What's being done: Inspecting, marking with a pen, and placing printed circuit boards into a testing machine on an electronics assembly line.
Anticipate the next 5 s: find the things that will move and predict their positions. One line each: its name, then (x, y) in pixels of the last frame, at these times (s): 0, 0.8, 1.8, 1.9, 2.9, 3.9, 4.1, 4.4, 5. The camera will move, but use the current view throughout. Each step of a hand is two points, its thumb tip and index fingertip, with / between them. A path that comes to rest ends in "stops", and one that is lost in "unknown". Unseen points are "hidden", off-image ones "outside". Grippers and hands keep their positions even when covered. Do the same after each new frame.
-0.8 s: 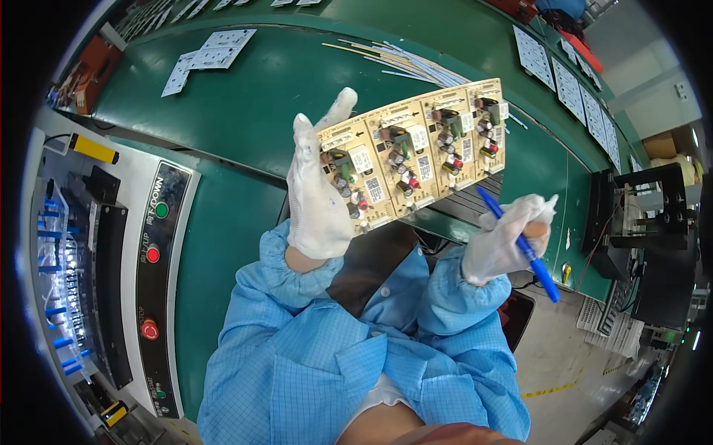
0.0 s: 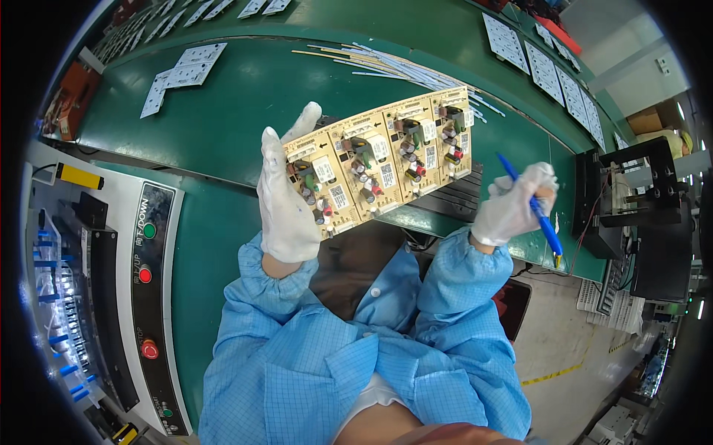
blue pen: (531, 205) (511, 211) (535, 180) (507, 194) (431, 204) (538, 113) (476, 29) outside (442, 18)
four-board circuit panel: (381, 159) (388, 160) (410, 84) (419, 80) (378, 160) hidden hidden hidden hidden
small circuit board: hidden hidden hidden hidden hidden hidden (315, 9) (310, 5) (294, 4)
small circuit board: hidden hidden hidden hidden hidden outside (350, 15) (352, 15) (351, 8)
small circuit board: hidden hidden hidden hidden hidden (472, 108) (433, 45) (388, 11) outside
small circuit board: hidden hidden hidden hidden hidden (508, 143) (466, 70) (428, 27) outside
left hand: (259, 137)/(313, 112) (307, 102)/(348, 115) (306, 106)/(311, 89) (323, 110)/(326, 90) (360, 158)/(329, 153) (328, 5)/(319, 5) (339, 32)/(340, 15) (344, 35)/(349, 15) (361, 23)/(365, 18)
right hand: (537, 165)/(524, 170) (484, 180)/(497, 156) (548, 115)/(523, 100) (524, 125)/(500, 110) (425, 181)/(430, 160) (497, 77)/(497, 89) (446, 24)/(454, 29) outside (425, 4)/(439, 4)

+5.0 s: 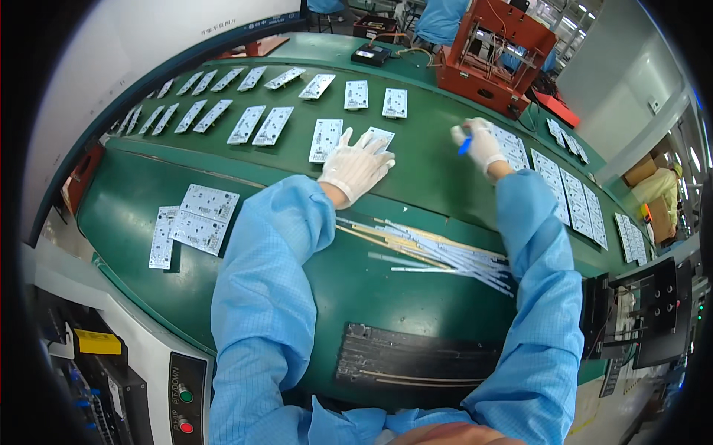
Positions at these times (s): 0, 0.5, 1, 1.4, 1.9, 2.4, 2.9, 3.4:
blue pen: (466, 145) (369, 117) (495, 157) (484, 161) (504, 183) (284, 411) (251, 398) (249, 401)
small circuit board: (375, 145) (354, 134) (355, 134) (347, 137) stops
small circuit board: (394, 103) (372, 95) stops
four-board circuit panel: (509, 150) (509, 150) (506, 159) (479, 163) (473, 167) (476, 180) stops
left hand: (387, 167)/(389, 155) (369, 154)/(368, 146) (370, 145)/(365, 134) (438, 286)/(443, 253) (369, 290)/(419, 283) outside outside outside
right hand: (449, 129)/(462, 125) (366, 109)/(367, 105) (485, 149)/(506, 144) (475, 150)/(477, 156) (486, 156)/(483, 153) (253, 404)/(250, 398) (225, 391)/(223, 383) (229, 388)/(218, 379)

